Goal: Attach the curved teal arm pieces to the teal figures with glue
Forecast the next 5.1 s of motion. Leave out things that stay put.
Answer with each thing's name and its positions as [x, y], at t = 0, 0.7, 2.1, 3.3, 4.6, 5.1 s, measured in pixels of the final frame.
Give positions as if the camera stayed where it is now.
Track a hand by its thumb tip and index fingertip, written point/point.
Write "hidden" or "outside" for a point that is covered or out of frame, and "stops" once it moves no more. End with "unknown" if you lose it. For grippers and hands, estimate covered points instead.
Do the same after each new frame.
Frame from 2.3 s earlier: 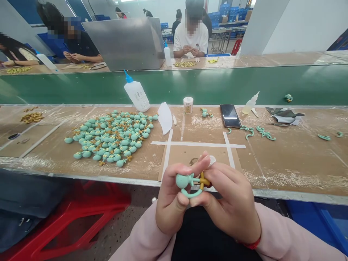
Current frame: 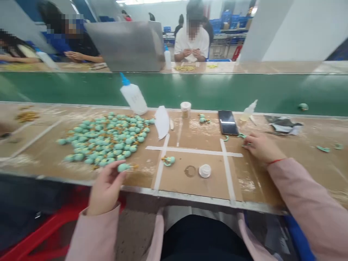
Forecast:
teal figure with ochre legs: hidden [139, 187] [194, 204] [187, 200] stops
curved teal arm piece: hidden [240, 148] [232, 159] [216, 159] [212, 159] [212, 160]
right hand: [245, 145]/[244, 146] [239, 148]/[240, 148] [232, 162]/[232, 164] [209, 159]/[216, 165] [210, 162]/[215, 166] [210, 163]/[215, 167]

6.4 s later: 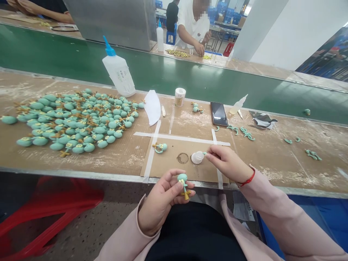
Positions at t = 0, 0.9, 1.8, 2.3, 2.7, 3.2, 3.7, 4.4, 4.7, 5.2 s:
teal figure with ochre legs: [183, 183] [182, 174] [186, 172] [188, 177] [188, 179] [186, 174] [177, 160] [183, 162] [184, 159] [181, 159]
curved teal arm piece: [206, 154] [210, 160] [198, 171] [197, 178] [190, 189] [190, 182] [182, 170] [185, 173] [185, 173] [185, 178]
left hand: [185, 181]/[184, 174] [188, 177]/[183, 163] [194, 177]/[186, 160] [194, 183]/[190, 163] [196, 195]/[196, 168] [181, 168]/[191, 169] [172, 153]/[183, 154] [178, 156]/[189, 156] [178, 156]/[191, 154] [175, 156]/[190, 155]
right hand: [207, 156]/[212, 161] [212, 158]/[209, 163] [200, 172]/[198, 178] [201, 183]/[199, 191] [199, 187]/[196, 199] [191, 180]/[199, 179] [185, 167]/[187, 160] [194, 158]/[186, 159] [199, 160]/[193, 158] [187, 174]/[185, 179]

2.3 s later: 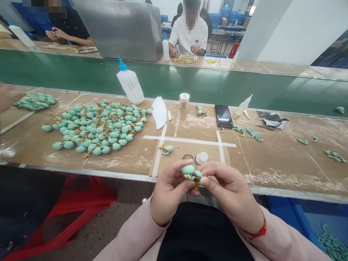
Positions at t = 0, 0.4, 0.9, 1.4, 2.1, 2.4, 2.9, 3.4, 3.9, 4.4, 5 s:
teal figure with ochre legs: [190, 175] [189, 175] [187, 171] [181, 159] [186, 161] [187, 159] [185, 159] [179, 161] [178, 171] [181, 167] [178, 171]
curved teal arm piece: [198, 175] [190, 185] [190, 178] [185, 169] [189, 172] [188, 172] [188, 177] [216, 168] [221, 174] [215, 154] [209, 149]
left hand: [196, 180]/[192, 162] [195, 190]/[197, 166] [182, 164]/[191, 166] [177, 153]/[185, 153] [182, 156]/[191, 156] [182, 156]/[194, 154] [179, 156]/[192, 155] [171, 156]/[184, 159] [173, 157]/[185, 165] [181, 160]/[187, 159] [179, 169]/[182, 164]
right hand: [201, 179]/[200, 187] [199, 183]/[196, 193] [192, 177]/[198, 174] [188, 166]/[189, 159] [196, 158]/[189, 159] [201, 159]/[195, 157] [190, 173]/[189, 177] [215, 175]/[221, 173] [223, 181]/[221, 176] [216, 157]/[221, 162] [206, 151]/[213, 155]

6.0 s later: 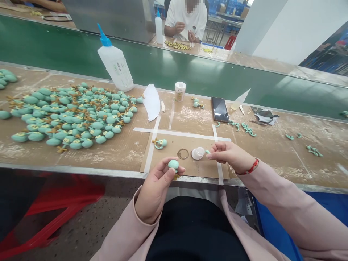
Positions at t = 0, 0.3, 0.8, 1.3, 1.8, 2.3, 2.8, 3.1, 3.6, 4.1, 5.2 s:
teal figure with ochre legs: [174, 167] [173, 168] [172, 169] [182, 171] [186, 174] [188, 174] [192, 174] [190, 178] [194, 186] [197, 195] [195, 198]
curved teal arm piece: [208, 152] [207, 152] [208, 151] [203, 169] [203, 170] [202, 176] [197, 184] [194, 193] [195, 203] [201, 215] [198, 217]
left hand: [175, 167]/[177, 160] [173, 165]/[176, 160] [172, 168]/[174, 161] [183, 174]/[181, 160] [194, 181]/[185, 162] [193, 182]/[188, 163] [195, 192]/[193, 162] [191, 190]/[191, 168] [188, 208]/[193, 179] [196, 227]/[200, 190] [192, 226]/[193, 194]
right hand: [206, 156]/[214, 157] [204, 156]/[213, 157] [207, 155]/[215, 155] [203, 175]/[204, 176] [203, 177]/[204, 177] [202, 186]/[205, 186] [202, 185]/[200, 194] [198, 189]/[207, 193] [195, 211]/[212, 197] [198, 223]/[210, 192] [200, 225]/[206, 190]

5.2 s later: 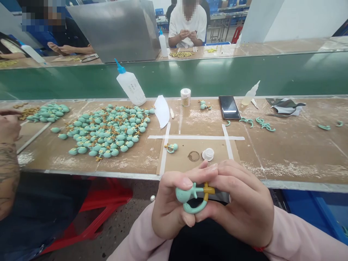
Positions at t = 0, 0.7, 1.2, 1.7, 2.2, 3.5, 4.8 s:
teal figure with ochre legs: [192, 193] [143, 165] [132, 130] [145, 119] [148, 121] [148, 122] [149, 124]
curved teal arm piece: [195, 209] [144, 174] [134, 135] [148, 122] [150, 123] hidden hidden
sandpaper piece with white backing: [162, 111] [162, 111] [156, 110] [151, 107] [153, 108] [150, 110] [147, 111]
left hand: [190, 216]/[190, 189] [137, 176]/[138, 162] [131, 135]/[132, 127] [149, 127]/[146, 113] [153, 127]/[149, 113] [154, 128]/[150, 115] [153, 128]/[153, 117]
right hand: [196, 215]/[204, 187] [185, 117]/[184, 120] [160, 124]/[160, 127] [155, 119]/[156, 121] [157, 120]/[157, 122] [155, 121]/[156, 123] [151, 122]/[153, 125]

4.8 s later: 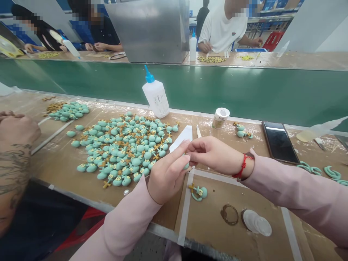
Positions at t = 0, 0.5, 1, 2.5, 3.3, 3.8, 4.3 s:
teal figure with ochre legs: [185, 165] [174, 160] [177, 163] [143, 175] hidden outside hidden
curved teal arm piece: hidden [180, 164] [182, 165] [144, 187] hidden hidden hidden
sandpaper piece with white backing: [183, 141] [185, 144] [186, 144] [188, 122] [193, 117] stops
left hand: [188, 166]/[194, 159] [183, 168]/[178, 155] [184, 171]/[183, 158] [133, 180]/[142, 164] unknown
right hand: [186, 158]/[189, 163] [180, 159]/[188, 162] [182, 160]/[190, 164] [194, 129]/[194, 131] unknown

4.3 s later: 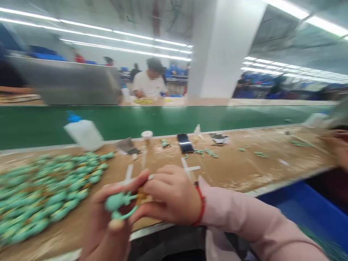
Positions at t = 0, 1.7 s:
right hand: [117, 237]/[142, 203] [209, 152]/[210, 157]

